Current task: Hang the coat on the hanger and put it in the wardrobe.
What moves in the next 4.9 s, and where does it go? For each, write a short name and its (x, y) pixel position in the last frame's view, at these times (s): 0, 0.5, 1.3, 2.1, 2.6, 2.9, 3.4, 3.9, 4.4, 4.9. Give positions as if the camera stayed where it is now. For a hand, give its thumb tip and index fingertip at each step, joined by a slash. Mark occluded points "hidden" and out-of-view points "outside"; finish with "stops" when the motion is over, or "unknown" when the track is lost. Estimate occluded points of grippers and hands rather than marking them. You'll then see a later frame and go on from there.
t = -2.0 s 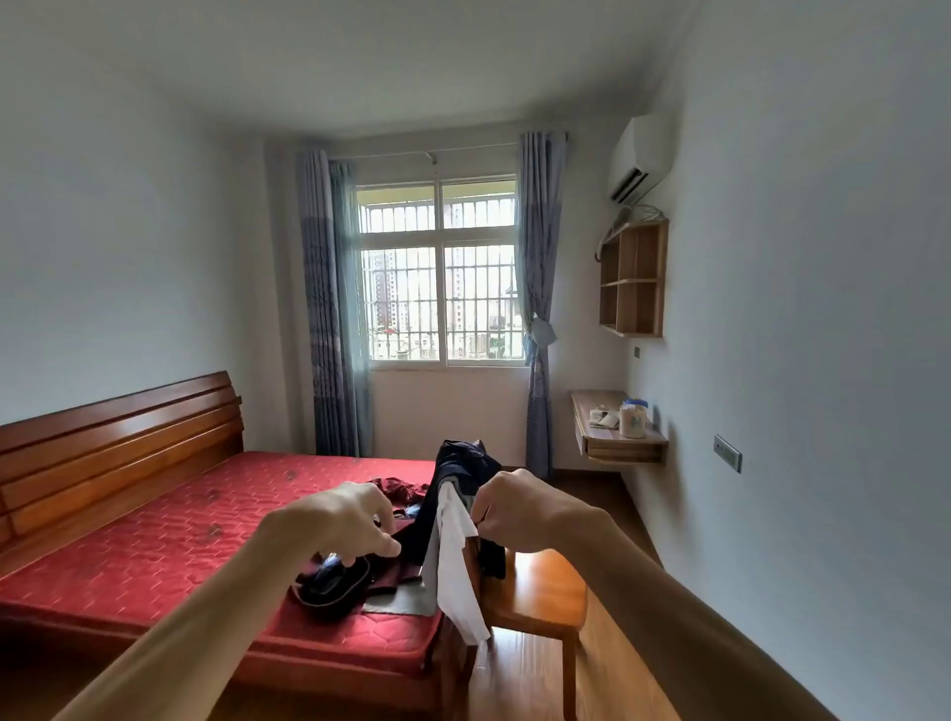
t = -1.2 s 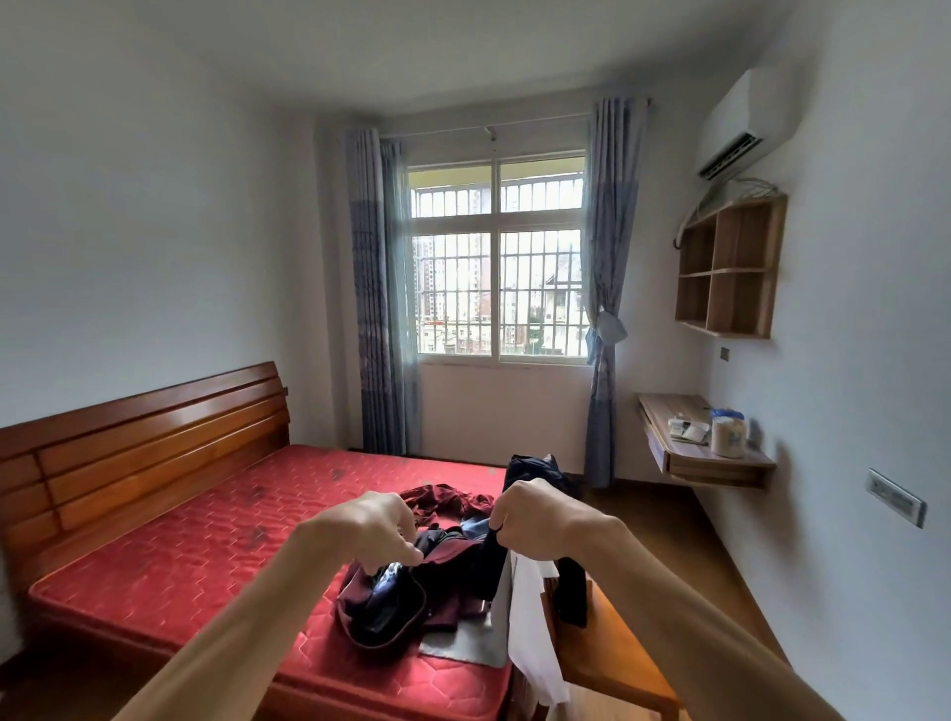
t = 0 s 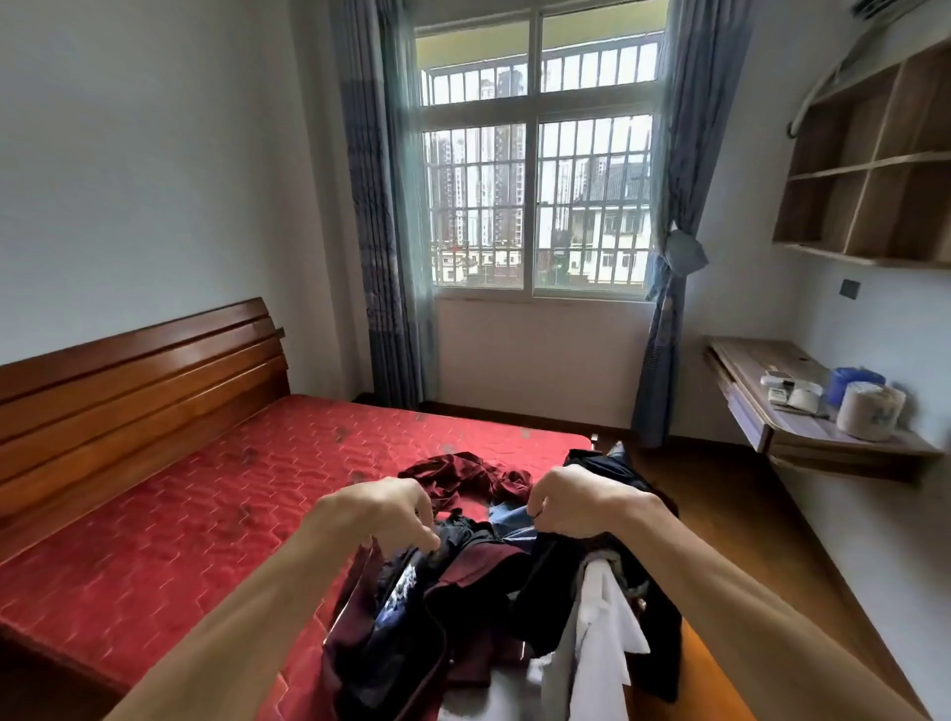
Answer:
maroon zip-up hooded coat: (423, 610) (423, 610) (423, 610) (428, 599) (415, 551) (401, 534) (380, 458) (372, 399) (398, 380) (396, 396)
left hand: (437, 539)/(430, 532) (379, 487)/(377, 487) (385, 521)/(388, 524) (350, 640)/(335, 623) (359, 538)/(364, 534) (395, 447)/(392, 457) (368, 382)/(381, 375) (357, 299)/(384, 282) (393, 324)/(371, 325) (339, 267)/(323, 289)
right hand: (545, 517)/(537, 521) (460, 470)/(451, 475) (447, 519)/(440, 523) (422, 627)/(419, 626) (419, 542)/(406, 530) (408, 460)/(401, 453) (405, 387)/(390, 373) (368, 330)/(373, 325) (380, 291)/(386, 296) (444, 307)/(480, 294)

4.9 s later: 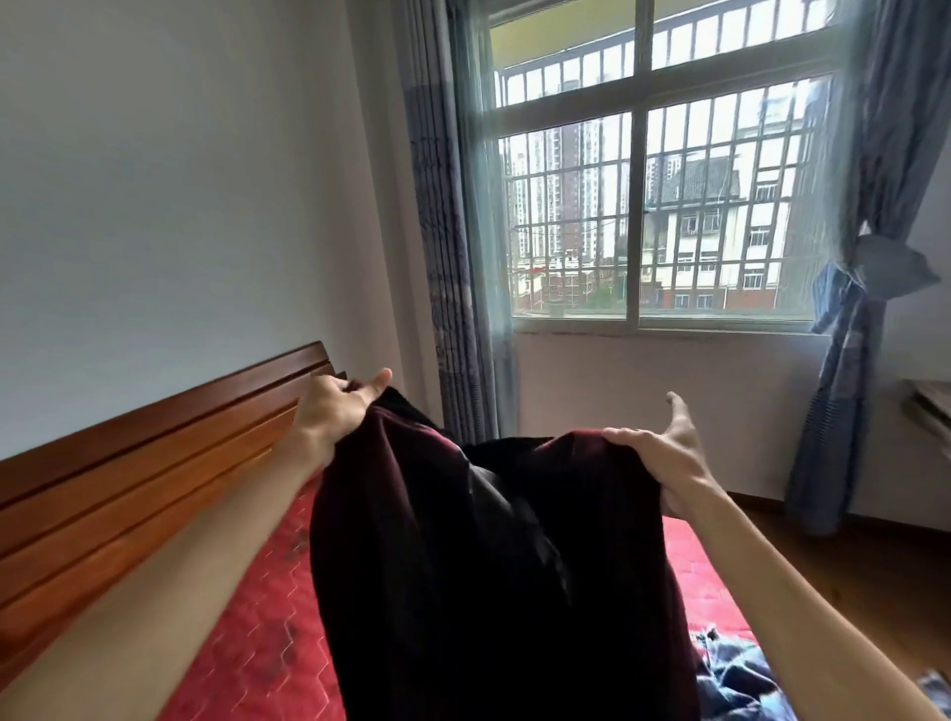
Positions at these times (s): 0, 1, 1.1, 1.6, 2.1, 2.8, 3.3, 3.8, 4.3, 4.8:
maroon zip-up hooded coat: (498, 572) (494, 553) (499, 544) (478, 571) (247, 701) hidden hidden hidden hidden hidden
left hand: (397, 368)/(368, 411) (304, 409)/(281, 398) (301, 396)/(289, 400) (335, 424)/(336, 431) (87, 410)/(108, 470) unknown
right hand: (599, 435)/(657, 395) (677, 405)/(679, 395) (666, 394)/(667, 386) (516, 385)/(534, 411) (143, 428)/(126, 464) unknown

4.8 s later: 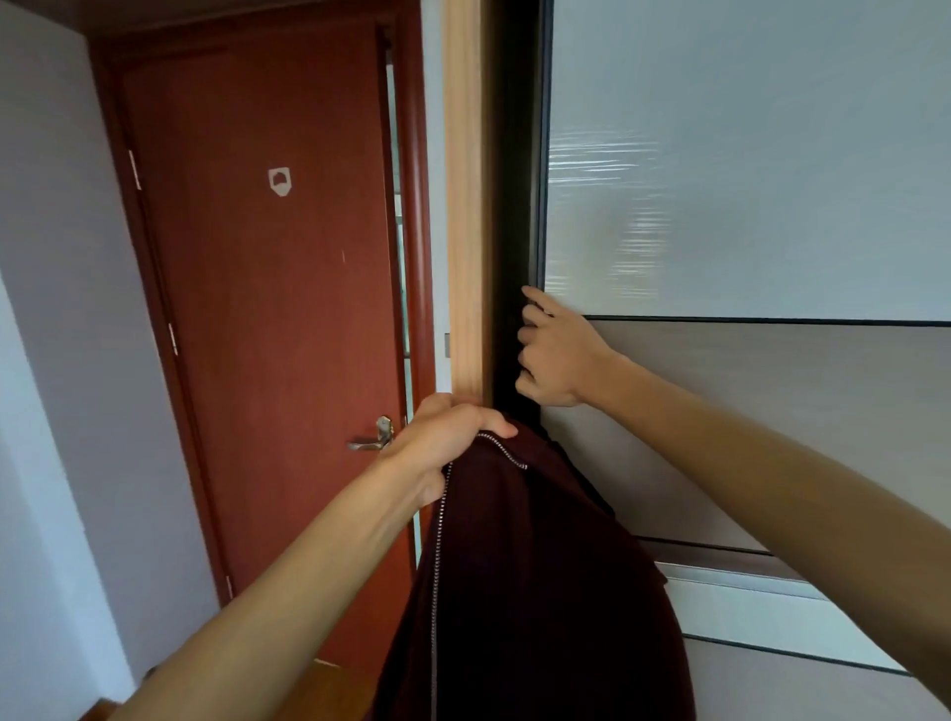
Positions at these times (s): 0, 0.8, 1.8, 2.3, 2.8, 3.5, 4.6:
maroon zip-up hooded coat: (535, 595) (758, 625) (861, 616) (807, 550) (634, 403) (580, 332) (626, 415)
white and taupe sliding wardrobe door: (765, 334) outside outside outside stops
pink wire hanger: hidden (608, 24) (608, 24) (608, 24) (608, 24) (571, 20) (654, 195)
left hand: (519, 437)/(503, 419) (727, 469)/(687, 430) (797, 460)/(773, 432) (740, 397)/(728, 385) (604, 286)/(590, 272) (555, 230)/(562, 216) (615, 317)/(617, 320)
right hand: (513, 376)/(538, 370) (720, 396)/(732, 381) outside (846, 331)/(838, 324) (689, 76)/(655, 146) outside (796, 223)/(789, 280)

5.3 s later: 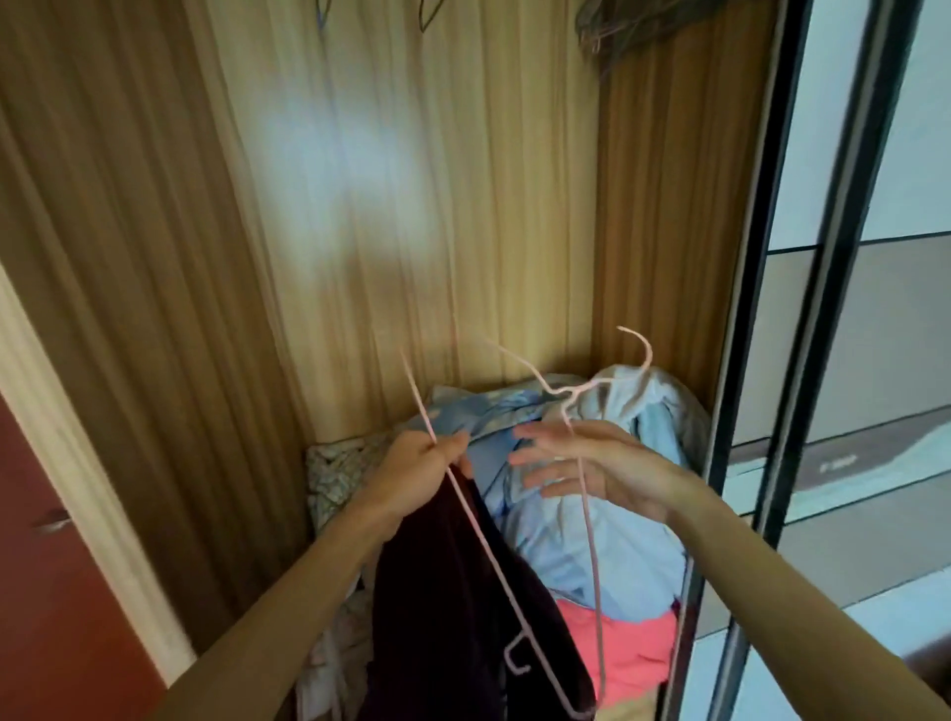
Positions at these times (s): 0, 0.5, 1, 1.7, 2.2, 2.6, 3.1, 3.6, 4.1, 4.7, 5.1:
maroon zip-up hooded coat: (453, 617) (516, 718) outside outside outside outside (657, 711) (654, 678) (664, 654) (648, 640) (651, 574)
pink wire hanger: (528, 483) (766, 672) outside outside outside outside (891, 629) (904, 589) (693, 518) (689, 515) (680, 443)
left hand: (464, 431)/(470, 474) (535, 524)/(546, 495) (568, 524)/(592, 502) (628, 553)/(651, 527) (666, 566)/(689, 553) (753, 706)/(709, 652) (723, 524)/(703, 512) (725, 492)/(674, 475) (596, 468)/(557, 462) (591, 463)/(555, 479) (578, 409)/(562, 408)
right hand: (531, 438)/(513, 439) (718, 535)/(685, 569) outside (693, 664)/outside (718, 663)/outside (798, 664)/outside outside (776, 680)/(791, 629) (786, 498)/(799, 500) (775, 498)/(791, 496) (729, 445)/(697, 407)

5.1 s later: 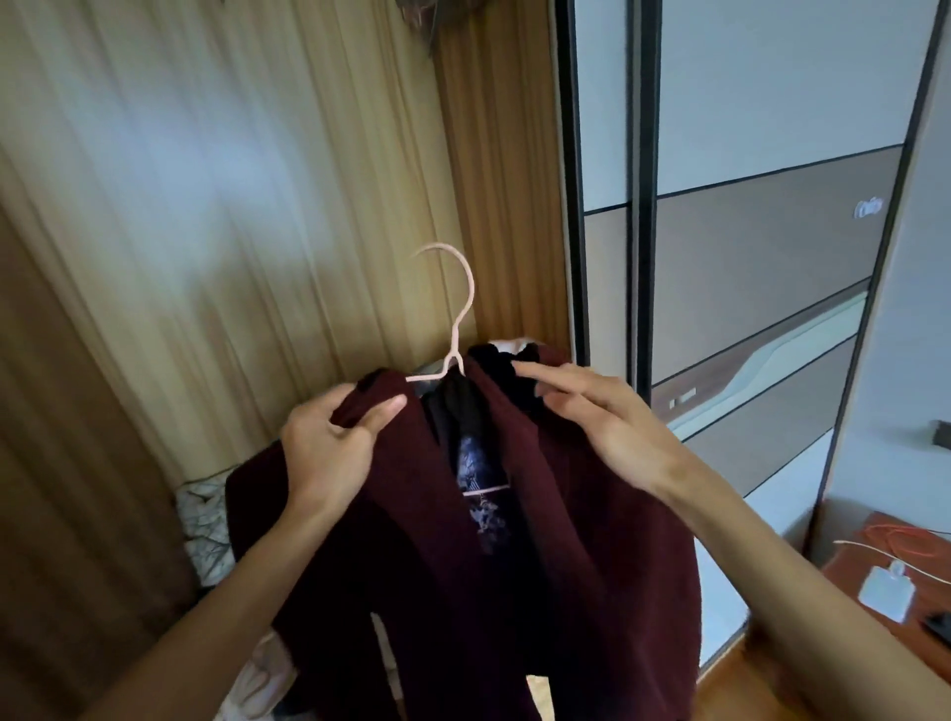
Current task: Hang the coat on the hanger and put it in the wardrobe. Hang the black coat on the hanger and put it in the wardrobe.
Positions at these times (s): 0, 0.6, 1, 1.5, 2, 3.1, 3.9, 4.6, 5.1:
maroon zip-up hooded coat: (483, 543) (335, 417) (178, 323) (25, 213) (4, 124) outside outside outside hidden
pink wire hanger: (458, 409) (178, 203) outside outside outside outside outside hidden hidden
left hand: (406, 393)/(392, 394) (214, 264)/(201, 271) (2, 115)/(13, 138) outside outside outside (174, 274)/(183, 262) (453, 462)/(463, 454) outside
right hand: (546, 401)/(515, 369) (399, 223)/(451, 308) (165, 97)/(173, 167) outside outside outside (292, 277)/(281, 276) (542, 463)/(549, 446) outside

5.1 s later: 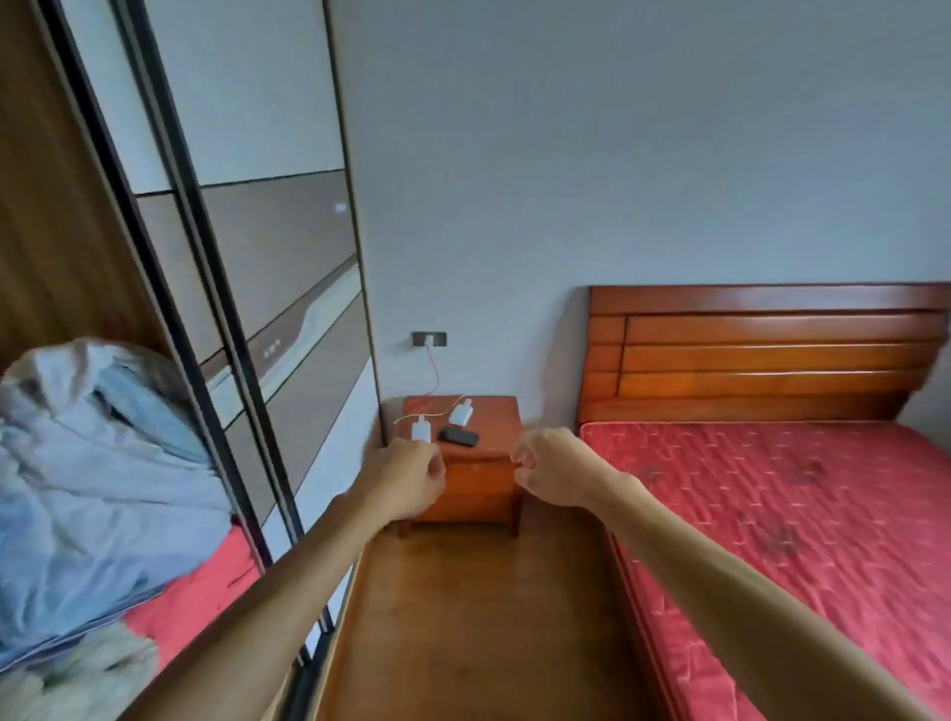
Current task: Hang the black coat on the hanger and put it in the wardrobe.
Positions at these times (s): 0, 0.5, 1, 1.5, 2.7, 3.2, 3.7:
left hand: (447, 466)/(444, 471) (807, 613)/(800, 617) outside outside unknown
right hand: (519, 468)/(511, 457) outside/(921, 636) outside unknown

